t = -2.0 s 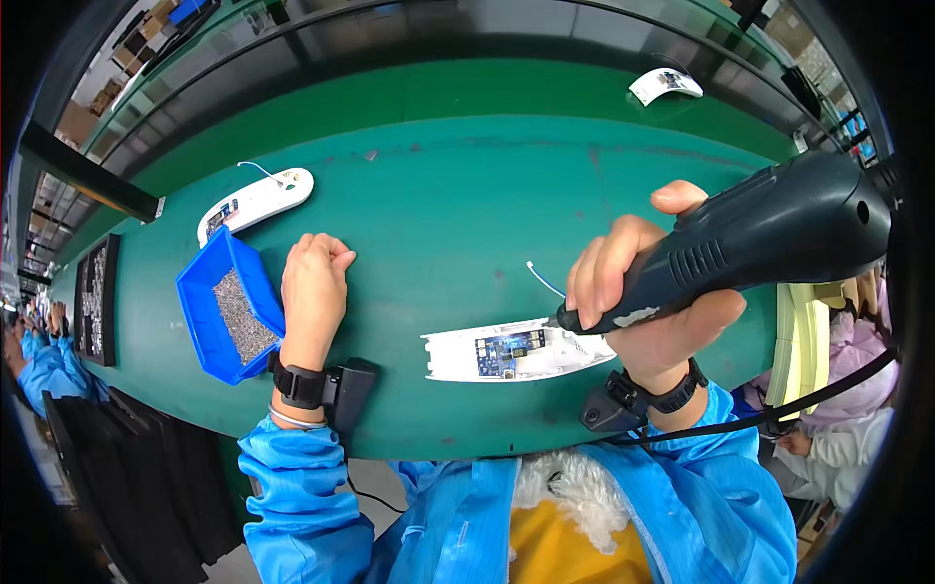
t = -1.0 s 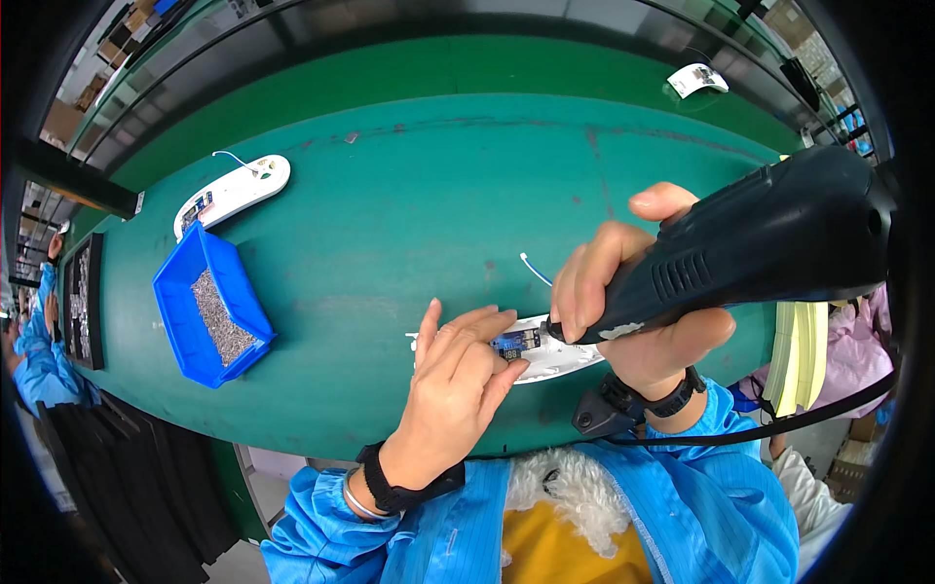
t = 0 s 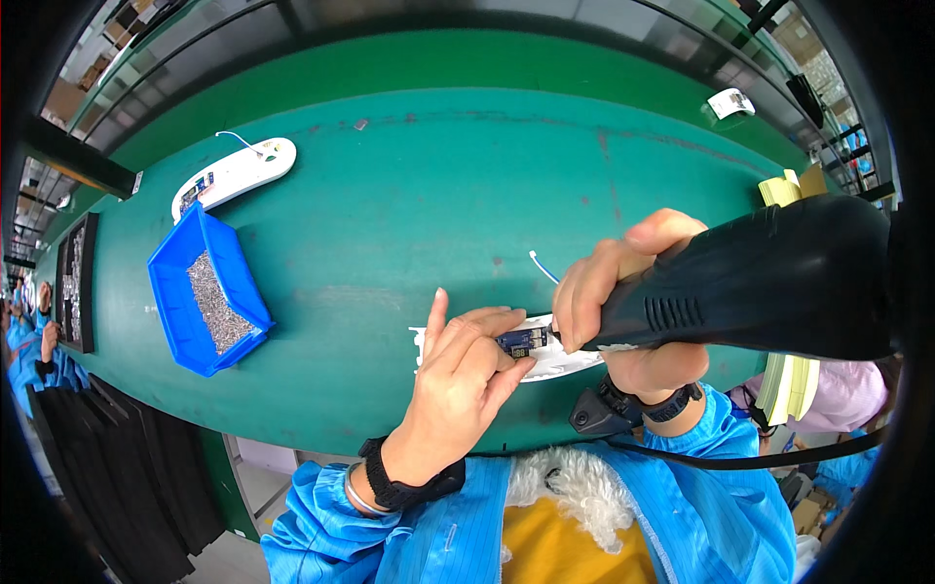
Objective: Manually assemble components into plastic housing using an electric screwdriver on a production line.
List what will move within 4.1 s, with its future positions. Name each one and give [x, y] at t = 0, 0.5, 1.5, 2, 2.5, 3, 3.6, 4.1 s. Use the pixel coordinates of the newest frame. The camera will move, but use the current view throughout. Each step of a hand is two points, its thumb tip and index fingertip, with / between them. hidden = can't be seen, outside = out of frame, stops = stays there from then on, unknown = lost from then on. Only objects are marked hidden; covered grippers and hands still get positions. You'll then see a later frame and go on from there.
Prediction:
black electric screwdriver: [723, 289] [730, 306] [726, 367] [642, 380] [626, 352] [614, 371] [579, 407] [603, 409]
white plastic housing with circuit board: [524, 350] [524, 351] [496, 354] [479, 359] [468, 353] [460, 350] [443, 348] [437, 353]
right hand: [709, 384]/[620, 224] [712, 391]/[622, 230] [767, 472]/[650, 198] [689, 503]/[562, 247] [662, 482]/[531, 233] [604, 504]/[502, 283] [569, 525]/[495, 312] [572, 511]/[513, 291]

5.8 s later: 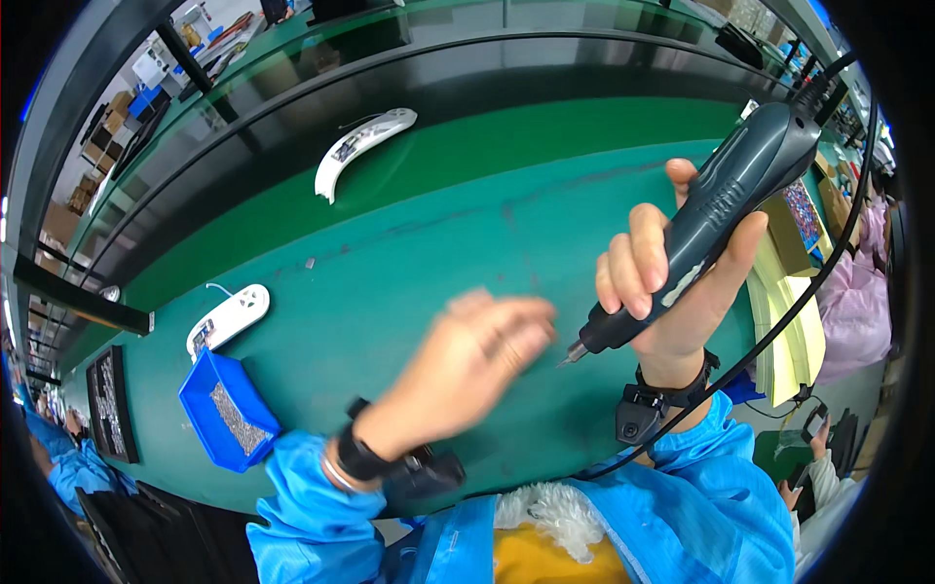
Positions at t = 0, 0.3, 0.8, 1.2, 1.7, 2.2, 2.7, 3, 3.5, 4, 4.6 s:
black electric screwdriver: [704, 226] [717, 273] [736, 269] [738, 260] [740, 249] [715, 255] [713, 241] [712, 233] [702, 249] [649, 269] [621, 280]
left hand: [514, 303]/[515, 285] [544, 418]/[556, 434] [381, 343]/[369, 342] [548, 428]/[586, 432] [443, 387]/[450, 390] [567, 415]/[589, 396] [364, 272]/[340, 218] [536, 391]/[533, 317] [490, 386]/[508, 392] [478, 410]/[493, 345] [395, 371]/[394, 373]
right hand: [767, 219]/[667, 147] [792, 255]/[688, 169] [808, 220]/[737, 157] unknown

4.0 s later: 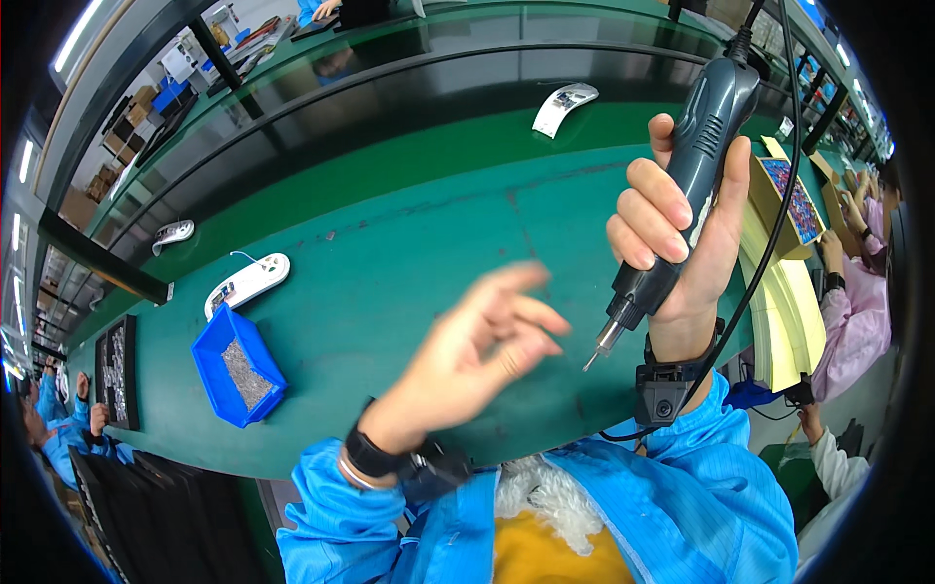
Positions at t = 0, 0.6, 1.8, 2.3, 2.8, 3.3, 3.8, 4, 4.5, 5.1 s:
black electric screwdriver: [687, 190] [666, 198] [591, 232] [581, 248] [553, 217] [565, 223] [566, 231] [555, 218] [536, 213] [427, 288]
white plastic housing with circuit board: [174, 234] [174, 234] [174, 234] [210, 225] [396, 305] [414, 345] stops
left hand: [541, 329]/[550, 278] [441, 318]/[445, 312] [186, 217]/[184, 195] [223, 225]/[224, 212] [430, 317]/[425, 293] [305, 337]/[294, 309] [248, 370]/[247, 368] [244, 365]/[241, 363] [230, 361]/[229, 358] [419, 382]/[413, 374]
right hand: [735, 145]/[655, 109] [732, 159]/[638, 115] [573, 257]/[558, 213] [525, 287]/[552, 231] [523, 248]/[533, 195] [531, 255]/[541, 193] [523, 256]/[542, 195] [529, 237]/[542, 185] [517, 239]/[512, 188] [465, 343]/[403, 219]

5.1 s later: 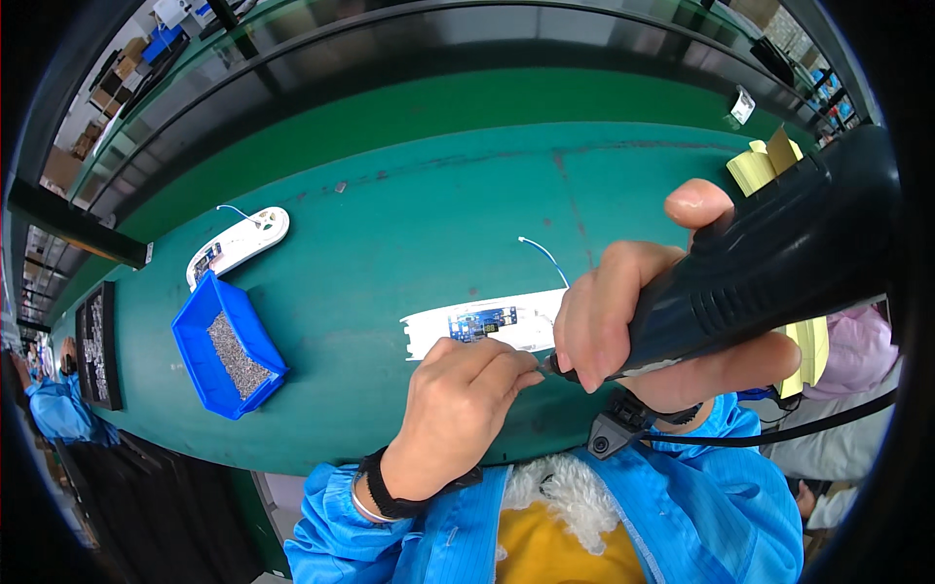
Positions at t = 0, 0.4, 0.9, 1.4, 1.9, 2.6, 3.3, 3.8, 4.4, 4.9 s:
black electric screwdriver: [738, 277] [706, 272] [673, 250] [651, 205] [703, 238] [708, 257] [648, 218] [638, 217] [632, 215] [621, 210]
left hand: [523, 378]/[520, 369] [525, 372]/[515, 369] [509, 361]/[503, 353] [477, 328]/[474, 305] [525, 344]/[519, 338] [525, 348]/[515, 332] [480, 337]/[469, 331] [484, 335]/[469, 330] stops
right hand: [806, 363]/[652, 150] [773, 371]/[609, 173] [738, 345]/[583, 160] [719, 258]/[586, 130] [804, 295]/[669, 117] [793, 348]/[660, 132] [707, 281]/[587, 154] [691, 277]/[572, 153] [681, 266]/[569, 151] [657, 268]/[552, 152]

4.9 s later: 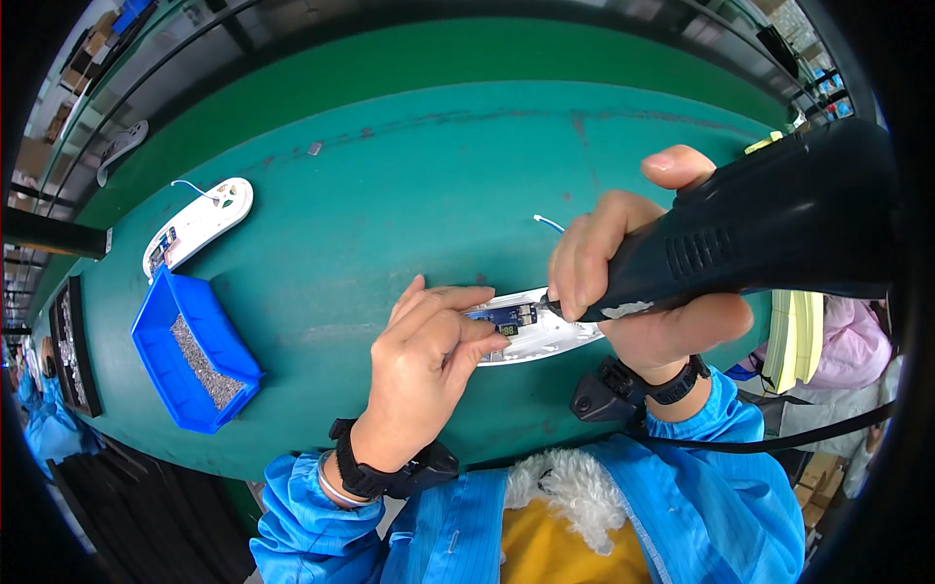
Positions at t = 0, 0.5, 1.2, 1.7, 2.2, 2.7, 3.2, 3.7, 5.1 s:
black electric screwdriver: [723, 237] [717, 233] [749, 228] [758, 342] [694, 340] [650, 332] [641, 348] [665, 371] [608, 399]
white plastic housing with circuit board: [517, 326] [513, 324] [516, 332] [487, 333] [487, 333] [480, 336] [473, 339] [476, 347] [454, 357]
left hand: [499, 341]/[480, 333] [496, 339]/[479, 333] [487, 340]/[485, 327] [494, 352]/[488, 272] [482, 363]/[441, 270] unknown
right hand: [764, 331]/[620, 129] [729, 334]/[604, 143] [755, 331]/[615, 137] [817, 449]/[651, 124] [712, 483]/[534, 176] [677, 481]/[501, 189] [692, 484]/[509, 187] [699, 491]/[536, 220] [619, 524]/[494, 286]

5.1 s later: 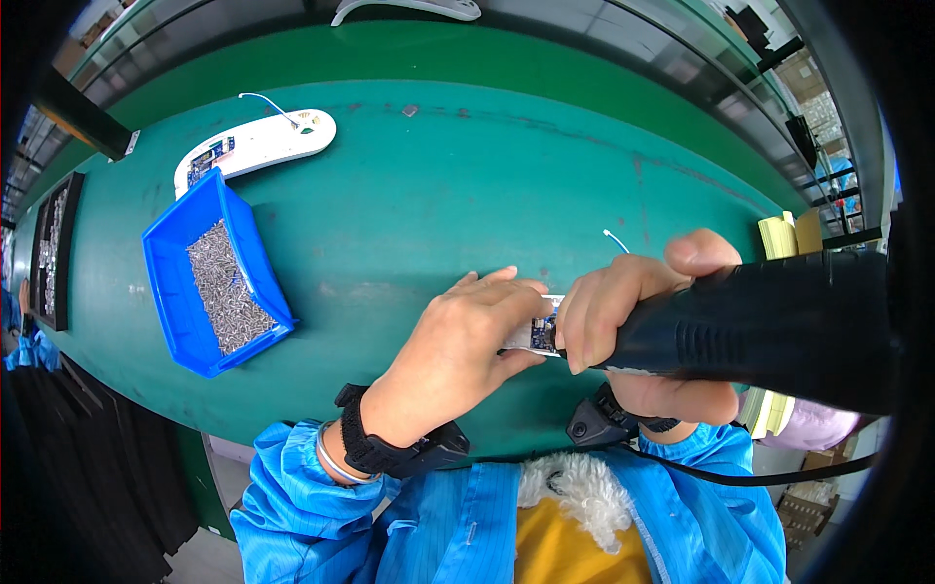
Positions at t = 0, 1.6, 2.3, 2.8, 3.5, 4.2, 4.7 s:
black electric screwdriver: [730, 324] [772, 313] [817, 279] [814, 272] [816, 271] [799, 267] [790, 253]
white plastic housing with circuit board: [545, 326] [571, 327] [615, 187] [442, 7] [630, 28] stops
white plastic housing with circuit board: [405, 6] [405, 6] [405, 6] [405, 6] [670, 270] [610, 363] [610, 363]
left hand: [531, 358]/[541, 306] [529, 353]/[547, 300] [498, 237]/[498, 147] [437, 27]/outside [555, 310]/[575, 239] [238, 294]/[230, 284] [232, 277]/[224, 276]
right hand: [714, 449]/[670, 239] [819, 405]/[783, 199] [836, 313]/[808, 230] [812, 298]/[775, 232] [823, 297]/[787, 228] [783, 285]/[775, 221] [787, 260]/[768, 207]

